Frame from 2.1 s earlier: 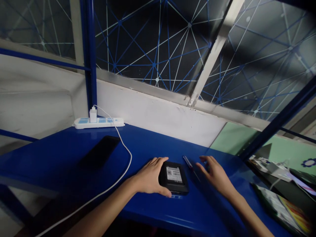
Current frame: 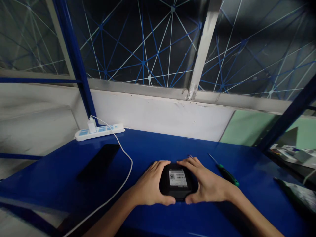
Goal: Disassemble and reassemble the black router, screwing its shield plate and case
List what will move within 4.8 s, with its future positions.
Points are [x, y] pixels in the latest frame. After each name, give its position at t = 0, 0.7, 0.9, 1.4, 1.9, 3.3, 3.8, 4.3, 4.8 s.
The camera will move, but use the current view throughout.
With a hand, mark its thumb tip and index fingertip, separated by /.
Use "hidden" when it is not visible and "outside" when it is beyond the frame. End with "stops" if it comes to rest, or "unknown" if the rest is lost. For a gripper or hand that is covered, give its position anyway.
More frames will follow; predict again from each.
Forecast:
black router cover with label and shield plate: [177, 180] [182, 166] [183, 165] [183, 166] [188, 168] [182, 157] [180, 158] [176, 163] [188, 182]
black router half with green circuit board: [180, 199] [155, 178] [142, 175] [142, 174] stops
small red clear-handled screwdriver: [190, 157] [190, 157] [190, 157] [190, 157] [190, 157] [190, 157] [190, 157] [193, 157] [205, 155]
left hand: [172, 206]/[171, 163] [147, 197]/[153, 152] [131, 196]/[143, 152] [168, 188]/[170, 153] [185, 188]/[193, 156] [176, 165]/[175, 144] [174, 174]/[175, 142] [170, 182]/[167, 143] [189, 203]/[180, 164]
right hand: [189, 206]/[177, 164] [191, 185]/[186, 149] [191, 182]/[187, 148] [190, 184]/[186, 149] [188, 188]/[186, 145] [184, 174]/[189, 141] [189, 168]/[190, 140] [196, 159]/[193, 156] [203, 147]/[199, 139]

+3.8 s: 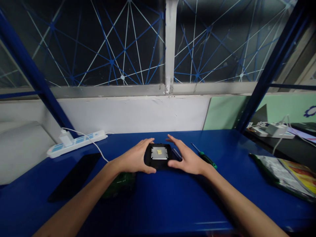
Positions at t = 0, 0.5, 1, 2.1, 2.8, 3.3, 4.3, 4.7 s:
black router cover with label and shield plate: [159, 155] [154, 162] [170, 176] [170, 179] stops
small red clear-handled screwdriver: [177, 154] [176, 151] [185, 147] [178, 150] [176, 154] [176, 156] stops
left hand: [154, 172]/[155, 140] [148, 182]/[144, 143] [170, 197]/[162, 160] [168, 201]/[164, 163] [168, 203]/[165, 164] [169, 203]/[166, 164] [169, 204]/[167, 171] [168, 204]/[167, 171]
right hand: [168, 163]/[167, 136] [178, 153]/[176, 150] [182, 140]/[178, 132] [175, 148]/[174, 140] [176, 145]/[171, 141] [177, 145]/[172, 139] [172, 149]/[171, 143] [174, 148]/[171, 143]

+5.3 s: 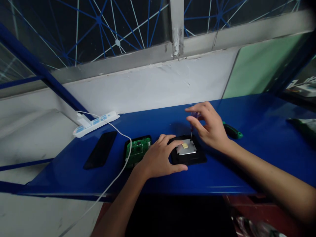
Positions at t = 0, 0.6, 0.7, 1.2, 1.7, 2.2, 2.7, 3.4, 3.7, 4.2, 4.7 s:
small red clear-handled screwdriver: [193, 126] [193, 127] [193, 127] [192, 127] [193, 128] [192, 126] [193, 126] [190, 119] [187, 120] [198, 122] [197, 133]
left hand: [187, 170]/[184, 143] [186, 170]/[183, 143] [187, 170]/[183, 143] [187, 171]/[184, 144] [188, 171]/[184, 144] [187, 171]/[184, 144] [188, 171]/[184, 144] [189, 173]/[184, 145] [191, 151]/[184, 135] [183, 150]/[175, 137] [185, 172]/[176, 141]
right hand: [189, 118]/[185, 111] [188, 118]/[186, 111] [188, 117]/[187, 110] [191, 116]/[186, 109] [189, 118]/[185, 111] [192, 116]/[186, 105] [193, 114]/[187, 108] [197, 110]/[192, 104] [194, 112]/[190, 107] [196, 110]/[193, 104] [191, 118]/[187, 114]

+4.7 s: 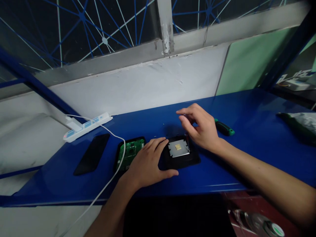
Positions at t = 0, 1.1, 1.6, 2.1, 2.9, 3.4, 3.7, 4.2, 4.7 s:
right hand: [181, 119]/[176, 114] [180, 121]/[179, 122] [183, 127]/[180, 122] [186, 129]/[180, 127] [183, 125]/[180, 119] [184, 126]/[180, 119] [182, 129]/[181, 125] [182, 128]/[179, 123] [182, 127]/[180, 121]

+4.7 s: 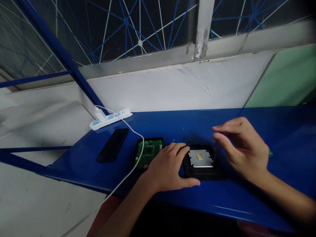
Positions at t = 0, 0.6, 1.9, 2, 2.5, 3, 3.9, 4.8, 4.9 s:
small red clear-handled screwdriver: [217, 147] [220, 142] [221, 142] [220, 142] [220, 139] [209, 131] [217, 133] [195, 143] [195, 143]
left hand: [201, 187]/[191, 148] [200, 185]/[192, 149] [199, 183]/[191, 149] [198, 183]/[191, 149] [199, 185]/[192, 150] [204, 183]/[194, 147] [195, 183]/[185, 149] [200, 189]/[189, 154] [201, 189]/[189, 155]
right hand: [213, 135]/[213, 129] [226, 130]/[216, 125] [227, 131]/[214, 123] [224, 132]/[212, 126] [225, 128]/[223, 118] [215, 126]/[218, 121] [220, 123]/[223, 115] [192, 135]/[192, 128] [193, 135]/[192, 127]

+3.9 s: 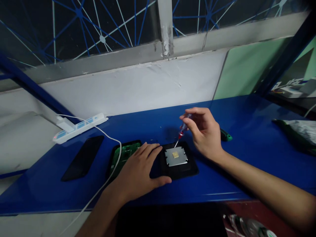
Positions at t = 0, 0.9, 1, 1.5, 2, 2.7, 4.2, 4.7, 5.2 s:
small red clear-handled screwdriver: [183, 129] [162, 142] [162, 143] [162, 144] [160, 146] [158, 146] [162, 145] [161, 148] [162, 146]
left hand: [171, 180]/[162, 148] [175, 184]/[165, 152] [176, 185]/[165, 153] [175, 185]/[165, 153] [175, 185]/[165, 151] [175, 185]/[169, 154] [175, 184]/[167, 158] stops
right hand: [184, 120]/[186, 112] [160, 135]/[157, 128] [160, 135]/[158, 127] [161, 136]/[159, 128] [160, 139]/[156, 133] [160, 140]/[153, 135] [164, 137]/[157, 132] [161, 141]/[157, 136] [163, 138]/[156, 130]

